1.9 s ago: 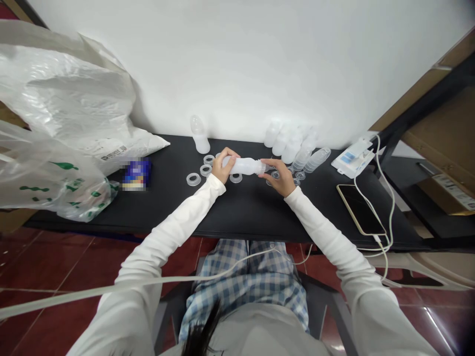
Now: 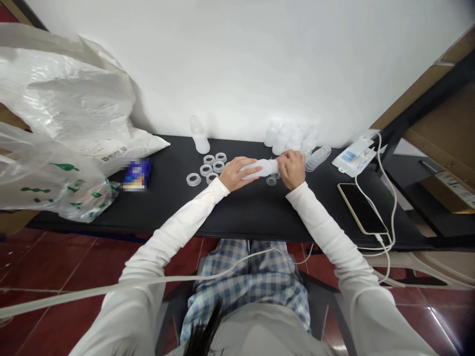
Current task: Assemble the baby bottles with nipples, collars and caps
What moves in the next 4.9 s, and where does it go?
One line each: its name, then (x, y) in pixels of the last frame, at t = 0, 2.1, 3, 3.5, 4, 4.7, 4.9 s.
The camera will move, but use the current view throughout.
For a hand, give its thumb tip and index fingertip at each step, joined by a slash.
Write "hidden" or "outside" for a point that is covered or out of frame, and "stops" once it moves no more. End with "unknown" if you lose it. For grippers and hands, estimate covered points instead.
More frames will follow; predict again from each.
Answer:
frosted baby bottle: (258, 168) (252, 158) (219, 134) (218, 139) stops
collar with fitted nipple: (275, 166) (269, 160) (218, 124) (217, 128) stops
clear bottle cap: hidden (278, 159) (218, 120) stops
white collar ring: (236, 178) (236, 178) (236, 178) (237, 177) (258, 169) (262, 164) (262, 164)
clear silicone nipple: (272, 181) (272, 181) (269, 179) (267, 174) (268, 163) stops
left hand: (255, 178)/(260, 167) (255, 167)/(253, 151) (223, 141)/(215, 135) (236, 159)/(235, 151) (262, 172)/(262, 166) (265, 164)/(262, 160) (264, 163)/(262, 160)
right hand: (281, 157)/(275, 161) (275, 152)/(274, 157) (265, 179)/(267, 179) (268, 177)/(264, 175) (270, 161)/(268, 160) (265, 162)/(271, 157) (263, 163)/(266, 158)

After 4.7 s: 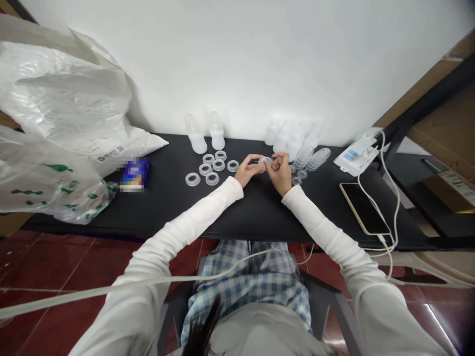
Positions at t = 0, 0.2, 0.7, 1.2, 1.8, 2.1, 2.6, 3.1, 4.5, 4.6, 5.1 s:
frosted baby bottle: (271, 133) (271, 133) (271, 133) (271, 133) (271, 133) (271, 133) (271, 133) (269, 133) (245, 158) (243, 160) (242, 162)
white collar ring: (263, 163) (263, 163) (261, 167) (262, 165) (260, 166) (261, 164) (262, 162) (285, 156) (266, 159) (263, 162) (261, 164)
clear silicone nipple: (270, 162) (268, 162) (262, 167) (262, 165) (260, 166) (261, 164) (265, 161) (293, 157) (274, 160) (271, 164) (269, 165)
left hand: (266, 164)/(263, 159) (265, 162)/(263, 158) (263, 162)/(260, 162) (264, 164)/(260, 159) (262, 166)/(256, 164) (262, 163)/(255, 161) (262, 162)/(257, 152) (275, 140)/(267, 128) (247, 162)/(240, 150) (242, 157)/(238, 152) (238, 153)/(238, 155)
right hand: (265, 161)/(272, 156) (263, 162)/(267, 157) (260, 166)/(264, 164) (262, 163)/(266, 162) (259, 167)/(266, 165) (259, 165)/(266, 161) (263, 163)/(266, 158) (291, 153)/(293, 155) (269, 165)/(271, 156) (265, 168)/(265, 161) (265, 168)/(264, 161)

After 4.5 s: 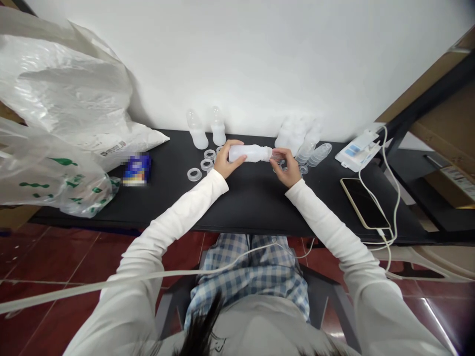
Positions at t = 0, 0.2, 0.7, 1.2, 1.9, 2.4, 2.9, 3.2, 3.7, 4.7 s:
frosted baby bottle: (246, 153) (244, 156) (243, 158) (247, 160) (253, 164) (252, 158) (243, 153) (246, 158) (255, 168) (257, 167)
white collar ring: (267, 154) (264, 158) (262, 159) (264, 162) (271, 165) (269, 154) (262, 150) (266, 158) (272, 168) (273, 166)
clear silicone nipple: (275, 155) (272, 160) (270, 160) (271, 161) (275, 156) (278, 152) (270, 147) (274, 158) (280, 168) hidden
clear bottle cap: hidden hidden hidden hidden hidden hidden (320, 143) (287, 157) (280, 168) (280, 166)
left hand: (248, 158)/(242, 146) (243, 152)/(239, 148) (239, 148)/(239, 151) unknown
right hand: (270, 160)/(272, 151) (266, 164)/(266, 157) (266, 164)/(265, 157) (266, 162)/(265, 155) (274, 158)/(275, 168) (285, 148)/(280, 149) (311, 139)/(317, 137) (295, 155)/(290, 145) (273, 165)/(272, 157) (279, 155)/(273, 161)

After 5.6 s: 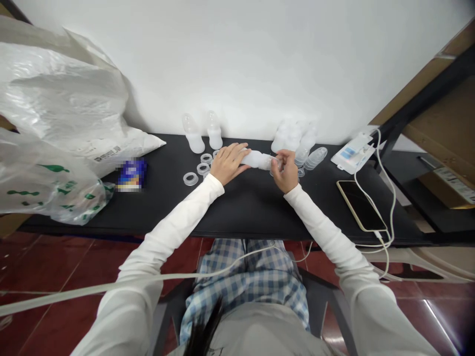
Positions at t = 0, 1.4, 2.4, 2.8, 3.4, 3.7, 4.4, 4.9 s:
frosted baby bottle: (250, 158) (231, 137) stops
white collar ring: (266, 162) (230, 126) stops
clear bottle cap: (276, 164) (229, 117) stops
white collar ring: hidden (250, 167) (261, 167) (258, 169) (258, 167) (258, 168) (256, 164) (277, 156)
clear silicone nipple: hidden (271, 170) (267, 164) (259, 168) (258, 167) (258, 168) (261, 159) (284, 156)
left hand: (251, 165)/(249, 150) (251, 171)/(254, 164) (263, 165)/(259, 162) (261, 164)/(258, 164) (261, 165)/(255, 163) (262, 168)/(254, 164) (259, 162)/(254, 159) (268, 157)/(266, 144)
right hand: (272, 160)/(274, 153) (270, 172)/(271, 168) (262, 164)/(269, 160) (258, 165)/(262, 166) (258, 165)/(262, 164) (256, 167)/(263, 166) (262, 163)/(266, 160) (279, 153)/(283, 152)

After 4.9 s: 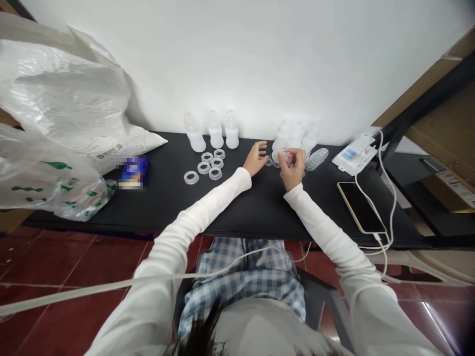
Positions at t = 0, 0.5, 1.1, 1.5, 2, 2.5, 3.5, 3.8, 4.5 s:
frosted baby bottle: (280, 139) (269, 148) (254, 159) (248, 159) (248, 161) (246, 161) (246, 162) (247, 161) (246, 165)
white collar ring: (278, 156) (290, 153) (272, 158) (266, 159) (266, 162) (264, 162) (265, 163) (266, 162) (263, 165)
clear silicone nipple: (284, 156) (297, 155) (280, 158) (274, 160) (273, 163) (272, 162) (272, 162) (274, 162) (270, 165)
right hand: (280, 153)/(284, 153) (301, 151)/(299, 146) (278, 154)/(276, 150) (270, 162)/(270, 155) (271, 164)/(268, 168) (268, 163)/(267, 158) (268, 164)/(267, 158) (269, 162)/(269, 158) (270, 165)/(266, 172)

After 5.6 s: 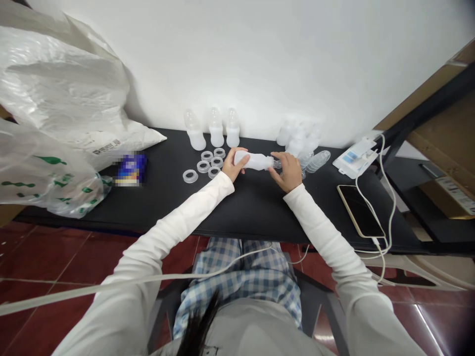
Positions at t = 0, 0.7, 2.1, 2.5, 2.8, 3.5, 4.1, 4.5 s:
frosted baby bottle: (252, 160) (262, 167) (250, 162) (252, 165) (255, 163) (263, 156) (250, 135) (249, 135)
white collar ring: (270, 163) (280, 168) (268, 161) (268, 165) (273, 165) (278, 152) (251, 126) (249, 124)
clear silicone nipple: (278, 164) hidden (276, 162) (277, 166) (280, 160) (286, 149) (252, 119) (249, 117)
clear bottle cap: hidden hidden (290, 162) (279, 166) (281, 165) (286, 149) (252, 118) (249, 116)
left hand: (251, 154)/(246, 152) (259, 177)/(262, 169) (249, 150)/(243, 160) (252, 150)/(245, 161) (256, 153)/(245, 160) (265, 166)/(256, 155) (255, 141)/(247, 137) (246, 157)/(247, 150)
right hand: (267, 167)/(270, 155) (285, 158)/(276, 166) (293, 157)/(291, 155) (268, 165)/(276, 163) (279, 159)/(279, 162) (298, 145)/(293, 148) (268, 165)/(264, 161) (268, 167)/(266, 163)

